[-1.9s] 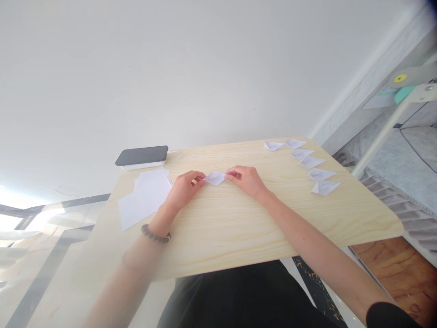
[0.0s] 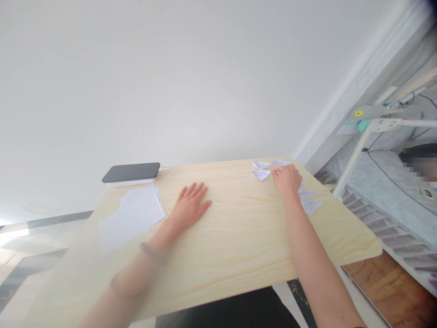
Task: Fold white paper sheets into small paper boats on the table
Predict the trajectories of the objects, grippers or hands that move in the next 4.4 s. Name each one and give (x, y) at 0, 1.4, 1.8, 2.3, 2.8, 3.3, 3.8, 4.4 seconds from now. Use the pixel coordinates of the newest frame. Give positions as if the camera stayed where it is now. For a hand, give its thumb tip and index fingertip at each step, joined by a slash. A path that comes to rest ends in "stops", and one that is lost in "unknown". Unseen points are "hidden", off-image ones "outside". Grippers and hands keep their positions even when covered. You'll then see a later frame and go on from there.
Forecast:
white paper sheet: (143, 209) (143, 209) (142, 209) (137, 211) (190, 192) (202, 190) (200, 194) (202, 196)
left hand: (209, 203)/(209, 189) (153, 223)/(148, 197) (152, 222)/(146, 196) (148, 212)/(152, 205) (194, 174)/(194, 176) (197, 189)/(193, 177) (197, 191)/(200, 186) (198, 191)/(202, 191)
right hand: (274, 171)/(273, 173) (218, 195)/(213, 189) (217, 195)/(213, 189) (218, 195)/(213, 189) (205, 193)/(200, 192) (218, 186)/(217, 187) (216, 193)/(210, 189) (216, 190)/(214, 196)

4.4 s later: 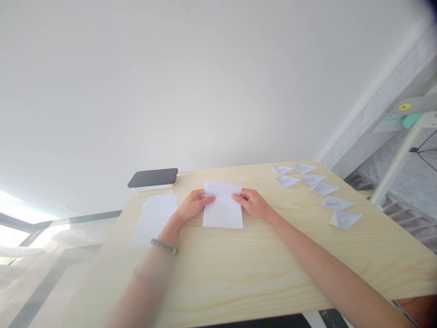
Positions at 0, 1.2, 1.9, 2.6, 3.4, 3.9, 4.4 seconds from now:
right hand: (235, 196)/(232, 202) (234, 196)/(230, 193) stops

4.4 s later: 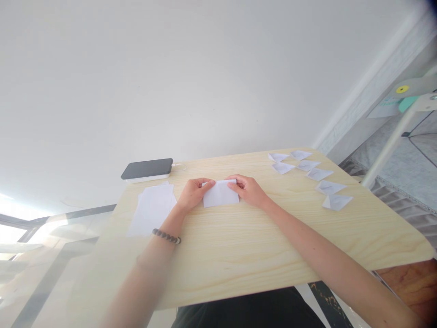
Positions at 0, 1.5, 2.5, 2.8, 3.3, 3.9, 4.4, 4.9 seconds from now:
white paper sheet: (221, 193) (222, 195) (226, 202) (226, 203) (222, 199) (218, 194) (226, 202) (233, 196)
left hand: (214, 183)/(216, 185) (215, 185)/(216, 188) (222, 189)/(224, 192) (223, 190)/(224, 193) (220, 187)/(221, 189) (213, 183)/(213, 186) (223, 188)/(222, 191) (219, 187)/(220, 191)
right hand: (230, 185)/(226, 183) (230, 187)/(226, 185) (227, 190)/(226, 191) (228, 191)/(227, 193) (238, 188)/(239, 191) (233, 184)/(233, 182) (231, 189)/(229, 191) (239, 183)/(238, 186)

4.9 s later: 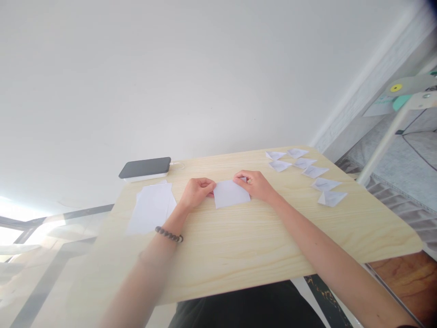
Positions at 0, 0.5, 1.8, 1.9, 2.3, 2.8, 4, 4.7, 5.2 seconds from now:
white paper sheet: (231, 193) (232, 195) (235, 194) (232, 198) (223, 201) (222, 199) (222, 200) (231, 196) (223, 197)
right hand: (236, 180)/(235, 184) (236, 183)/(234, 187) (239, 181)/(238, 185) (237, 183)/(236, 187) (228, 188)/(226, 191) (238, 185)/(237, 189) (228, 187)/(227, 191) (237, 183)/(235, 187) (232, 186)/(229, 190)

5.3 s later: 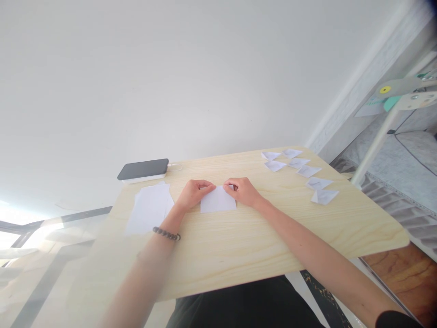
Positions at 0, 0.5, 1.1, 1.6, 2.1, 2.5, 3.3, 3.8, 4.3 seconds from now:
right hand: (226, 187)/(224, 191) (235, 183)/(232, 188) (229, 185)/(227, 181) (228, 189)/(220, 187) (227, 190)/(221, 189) (228, 190)/(222, 191) (231, 189)/(227, 194) (224, 190)/(223, 188) (225, 192)/(225, 195)

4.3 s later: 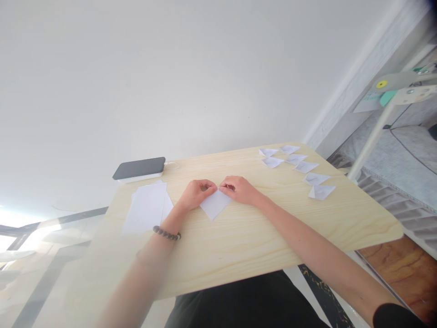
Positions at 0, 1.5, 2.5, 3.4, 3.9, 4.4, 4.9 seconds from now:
white paper sheet: (215, 203) (218, 199) (210, 191) stops
left hand: (216, 188)/(217, 192) (211, 183)/(212, 188) (210, 179)/(211, 183) stops
right hand: (223, 190)/(223, 193) (226, 186)/(227, 191) (219, 180)/(219, 184) (220, 183)/(224, 189) (222, 182)/(219, 186) stops

